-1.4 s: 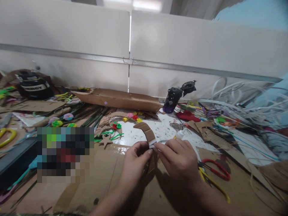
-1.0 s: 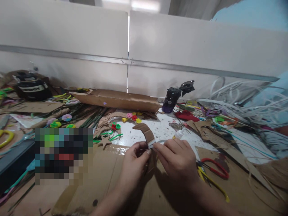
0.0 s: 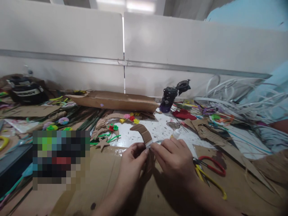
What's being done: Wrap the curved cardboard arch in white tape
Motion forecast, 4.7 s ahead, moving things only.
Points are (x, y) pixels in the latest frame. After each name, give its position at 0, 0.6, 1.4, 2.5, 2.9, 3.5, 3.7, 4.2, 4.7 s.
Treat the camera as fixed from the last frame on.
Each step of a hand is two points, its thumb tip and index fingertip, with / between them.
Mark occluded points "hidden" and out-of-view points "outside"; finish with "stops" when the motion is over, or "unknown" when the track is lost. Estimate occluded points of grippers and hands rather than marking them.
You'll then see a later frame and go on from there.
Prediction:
curved cardboard arch: (148, 141) (148, 141) (148, 141) (149, 142) (149, 143) (150, 143) (152, 144) stops
coiled white tape strip: (156, 142) (156, 142) (155, 143) (160, 145) (161, 145) (162, 146) (164, 147) stops
left hand: (153, 149)/(147, 149) (152, 148)/(148, 148) (150, 148)/(148, 149) (149, 148)/(146, 149) (148, 148)/(146, 149) (151, 149)/(148, 150) (154, 150)/(150, 152) (154, 150)/(149, 155) (153, 151)/(148, 155)
right hand: (156, 150)/(152, 150) (156, 150)/(153, 151) (156, 148)/(154, 154) (159, 144)/(158, 147) (159, 144)/(158, 148) (155, 147)/(156, 149) (156, 147)/(158, 150) (156, 149)/(159, 154) (156, 148)/(158, 154)

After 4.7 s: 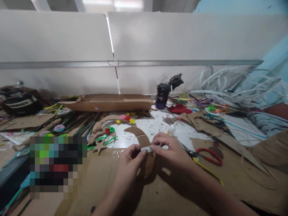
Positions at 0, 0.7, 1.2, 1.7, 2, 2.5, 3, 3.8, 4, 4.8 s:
curved cardboard arch: (145, 145) (143, 147) (142, 149) (143, 151) (144, 152) (144, 152) (143, 151) (145, 153) stops
scissors with red and yellow handles: (198, 159) (198, 159) (197, 157) (199, 161) (198, 161) (202, 161) (177, 170) (165, 165) stops
left hand: (148, 149)/(144, 154) (149, 149)/(146, 142) (149, 147)/(144, 143) (148, 149)/(143, 146) (148, 148)/(145, 145) (146, 148)/(143, 146) (146, 147)/(141, 148) stops
right hand: (151, 146)/(153, 152) (156, 149)/(152, 148) (196, 147)/(189, 144) (205, 158)/(193, 152) (208, 173)/(194, 155) (201, 167)/(192, 151) (174, 182)/(164, 166) (163, 172)/(154, 159) (163, 172)/(154, 159) (161, 173)/(153, 160)

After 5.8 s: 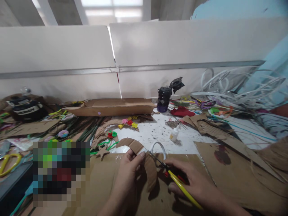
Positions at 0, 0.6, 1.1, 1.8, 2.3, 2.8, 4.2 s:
curved cardboard arch: (145, 155) (132, 154) (135, 153) (138, 138) (137, 139) (136, 138) (138, 137)
coiled white tape strip: (158, 152) (158, 152) (150, 161) (154, 136) (150, 138) (149, 139) (150, 143)
scissors with red and yellow handles: (171, 173) (183, 161) (185, 155) stops
left hand: (148, 152)/(143, 150) (134, 152)/(127, 150) (139, 151)/(134, 147) (142, 134)/(139, 132) (138, 141)/(124, 128) (138, 142)/(138, 137) (142, 145)/(142, 144)
right hand: (168, 188)/(159, 171) (184, 161)/(177, 157) (142, 147)/(138, 150) (152, 133)/(149, 133) (149, 135)/(147, 135) (148, 135)/(145, 136) (146, 141)/(145, 143)

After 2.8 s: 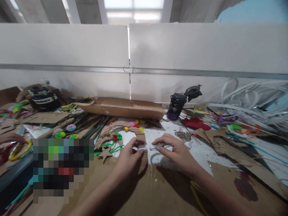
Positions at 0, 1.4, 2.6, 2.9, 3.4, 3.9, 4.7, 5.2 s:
curved cardboard arch: (142, 146) (145, 145) (148, 150) stops
left hand: (144, 150)/(145, 145) (149, 154)/(148, 154) (148, 157)/(141, 133) (150, 155)/(137, 132) stops
right hand: (157, 145)/(153, 146) (153, 150)/(152, 153) (155, 152)/(153, 155) stops

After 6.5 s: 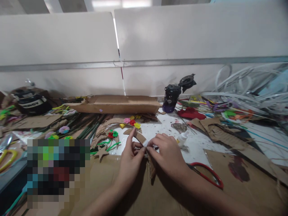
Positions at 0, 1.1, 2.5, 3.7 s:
coiled white tape strip: (153, 147) (154, 144) (158, 143) (155, 146)
right hand: (150, 146)/(150, 150) (152, 144)/(152, 146) (154, 140)/(152, 143) (151, 145)/(150, 146)

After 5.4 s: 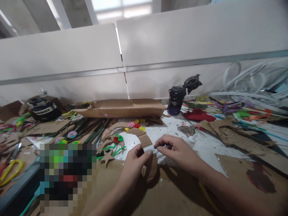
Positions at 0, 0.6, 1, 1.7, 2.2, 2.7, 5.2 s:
scissors with red and yellow handles: (202, 187) (202, 187) (202, 187) (202, 187) (202, 187) (202, 187) (176, 176)
left hand: (155, 150)/(153, 147) (153, 150)/(152, 148) (153, 150)/(151, 150) (153, 151)/(151, 151) (153, 151)/(151, 153) (157, 151)/(155, 146) unknown
right hand: (159, 146)/(156, 148) (158, 149)/(158, 151) (157, 148)/(157, 151) (157, 147)/(158, 151) (158, 147)/(158, 150) (158, 147)/(157, 150) (173, 183)/(168, 176)

